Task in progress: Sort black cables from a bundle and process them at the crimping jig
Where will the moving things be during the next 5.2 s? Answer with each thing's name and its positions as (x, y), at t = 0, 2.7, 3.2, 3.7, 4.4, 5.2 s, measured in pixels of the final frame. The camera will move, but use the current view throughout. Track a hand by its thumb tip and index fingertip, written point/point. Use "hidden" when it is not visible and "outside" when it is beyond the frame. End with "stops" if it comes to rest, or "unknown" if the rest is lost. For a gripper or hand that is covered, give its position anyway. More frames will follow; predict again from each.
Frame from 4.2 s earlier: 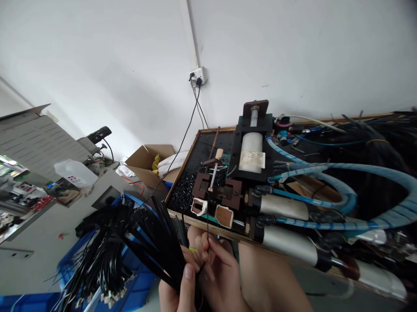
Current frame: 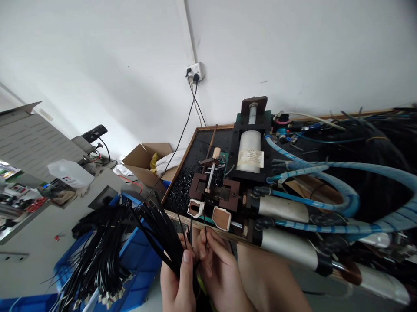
bundle of black cables: (169, 244) hidden (158, 258) (156, 254) (158, 254) (159, 255)

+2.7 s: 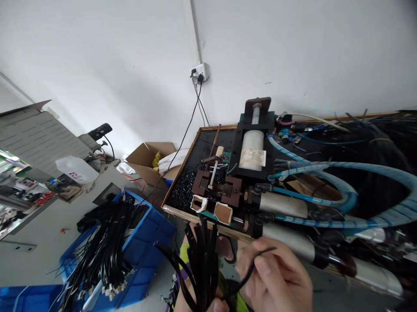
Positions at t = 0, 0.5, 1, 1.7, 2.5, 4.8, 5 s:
bundle of black cables: hidden (163, 248) (162, 243) (164, 243) (165, 244) (188, 242) (187, 235)

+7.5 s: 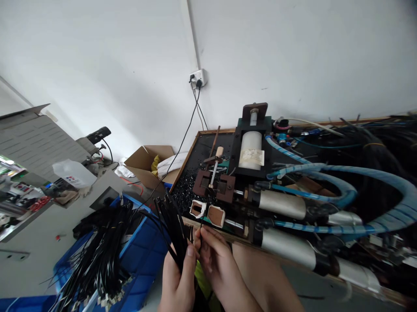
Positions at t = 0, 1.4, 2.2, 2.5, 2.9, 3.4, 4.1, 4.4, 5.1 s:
bundle of black cables: (177, 238) (175, 263) (168, 236) (167, 238) (160, 255) (158, 248) (164, 242) stops
left hand: (192, 245)/(197, 253) (188, 283)/(187, 260) (183, 240)/(192, 241) (181, 242)/(189, 255) (176, 263)/(188, 282) (174, 253)/(184, 270) (179, 246)/(189, 260) (180, 246)/(190, 259) (176, 243)/(187, 259)
right hand: (201, 237)/(202, 228) (192, 265)/(183, 278) (200, 226)/(193, 228) (201, 225)/(194, 232) (217, 241)/(210, 246) (197, 243)/(187, 264) (209, 233)/(204, 249) (207, 230)/(204, 250) (203, 229)/(198, 242)

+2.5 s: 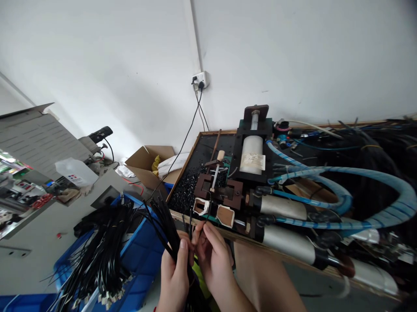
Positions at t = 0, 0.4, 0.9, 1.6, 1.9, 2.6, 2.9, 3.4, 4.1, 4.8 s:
bundle of black cables: (171, 234) (165, 250) (162, 244) (168, 238) stops
left hand: (184, 238)/(192, 251) (180, 258)/(191, 276) (178, 248)/(187, 265) (183, 242)/(193, 256) (183, 242)/(194, 255) (181, 238)/(191, 254) (181, 238)/(191, 255) (180, 243)/(190, 260) (183, 241)/(192, 255) (180, 241)/(191, 256)
right hand: (204, 222)/(197, 229) (221, 235)/(214, 241) (201, 238)/(191, 259) (212, 229)/(207, 245) (209, 227)/(207, 246) (206, 226)/(201, 238) stops

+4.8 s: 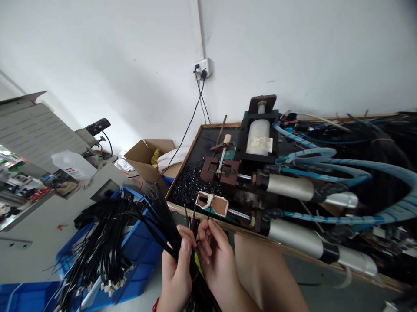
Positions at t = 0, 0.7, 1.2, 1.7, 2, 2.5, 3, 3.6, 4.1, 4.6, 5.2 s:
bundle of black cables: (170, 233) (151, 273) (160, 286) (179, 263) (187, 250) (180, 250) (178, 248) (169, 231) (173, 232) stops
left hand: (184, 234)/(194, 250) (172, 284)/(189, 303) (185, 302)/(192, 308) (199, 284)/(202, 281) (205, 275)/(202, 273) (198, 263)/(199, 265) (198, 256)/(201, 270) (187, 231)/(192, 244) (192, 231)/(200, 247) stops
right hand: (210, 217)/(202, 233) (206, 255)/(192, 269) (190, 229)/(191, 247) (189, 241)/(182, 238) (193, 267)/(194, 274) (203, 249)/(204, 266) (212, 235)/(197, 251) (215, 225)/(208, 238) stops

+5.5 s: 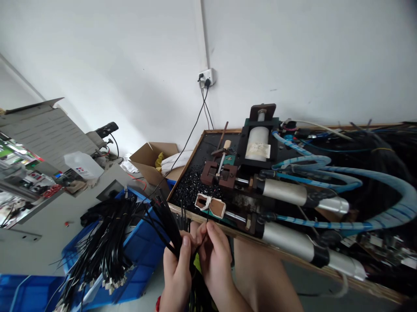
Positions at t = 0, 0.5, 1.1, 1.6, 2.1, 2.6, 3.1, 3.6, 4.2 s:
bundle of black cables: (171, 230) (165, 251) (176, 248) (182, 243) (178, 238) (172, 238) (168, 246) (168, 247) (161, 248)
left hand: (187, 235)/(194, 246) (180, 259)/(190, 272) (189, 259)/(191, 250) (195, 259)/(195, 246) (193, 248)/(193, 238) (189, 241)/(195, 258) (190, 244)/(196, 263) (190, 245)/(198, 265) (180, 253)/(192, 261)
right hand: (207, 221)/(202, 240) (183, 226)/(189, 243) (189, 251)/(182, 253) (195, 246)/(191, 252) (201, 232)/(197, 244) (206, 226)/(202, 239) (207, 224)/(203, 236) (207, 223)/(205, 238) (200, 225)/(199, 245)

